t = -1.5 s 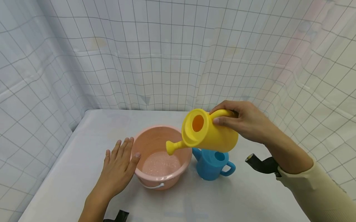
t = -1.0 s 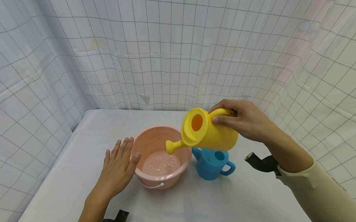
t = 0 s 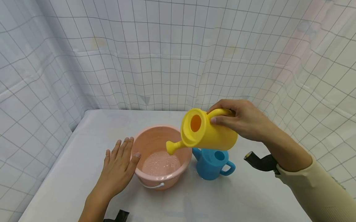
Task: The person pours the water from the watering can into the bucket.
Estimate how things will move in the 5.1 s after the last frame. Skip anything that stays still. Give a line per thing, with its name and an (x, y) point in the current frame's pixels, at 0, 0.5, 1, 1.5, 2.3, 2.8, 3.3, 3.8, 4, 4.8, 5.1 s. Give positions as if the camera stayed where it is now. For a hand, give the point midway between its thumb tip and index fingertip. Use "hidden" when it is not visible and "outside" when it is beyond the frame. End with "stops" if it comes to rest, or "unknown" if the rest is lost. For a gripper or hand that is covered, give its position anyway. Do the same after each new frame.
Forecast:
yellow watering can: (209, 131) (209, 131) (208, 131) (208, 131) (209, 131) (209, 131) (211, 132) (212, 133) (212, 133) (213, 135) (214, 137)
right hand: (203, 117) (203, 118) (202, 118) (202, 118) (203, 119) (204, 119) (208, 120) (210, 120) (211, 120) (217, 123) (219, 125)

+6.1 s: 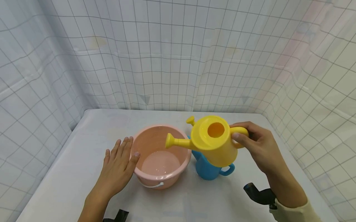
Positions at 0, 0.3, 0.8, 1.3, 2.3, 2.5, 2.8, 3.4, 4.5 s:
yellow watering can: (215, 141) (215, 143) (215, 148) (216, 152) (215, 165) (215, 167) (214, 170) (212, 177) (208, 187)
right hand: (226, 131) (228, 134) (229, 141) (232, 146) (231, 160) (231, 162) (230, 165) (226, 171) (221, 179)

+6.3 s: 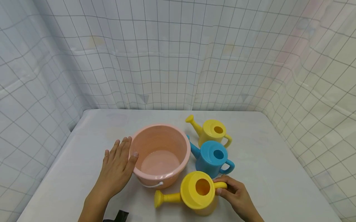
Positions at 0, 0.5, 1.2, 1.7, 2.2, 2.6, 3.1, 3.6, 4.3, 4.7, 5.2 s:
right hand: (209, 184) (209, 184) (207, 185) (208, 184) (210, 183) (216, 178) (223, 174) (226, 169) (228, 165) (227, 164) (224, 163)

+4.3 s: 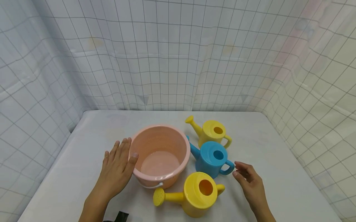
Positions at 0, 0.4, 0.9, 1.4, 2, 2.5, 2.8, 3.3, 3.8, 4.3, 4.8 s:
right hand: (228, 166) (227, 164) (224, 163) (221, 163) (218, 162) (218, 163) (218, 164) (219, 163) (219, 162) (221, 160) (222, 160)

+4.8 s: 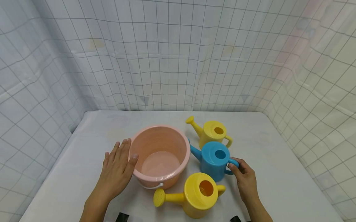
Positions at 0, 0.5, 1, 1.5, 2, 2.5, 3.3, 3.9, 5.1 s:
blue watering can: (215, 160) (216, 161) (216, 161) (219, 160) (221, 159) (223, 157) (227, 154) (228, 151) (227, 147)
right hand: (223, 160) (224, 159) (226, 159) (229, 158) (231, 156) (234, 155) (238, 153) (240, 151) (241, 144)

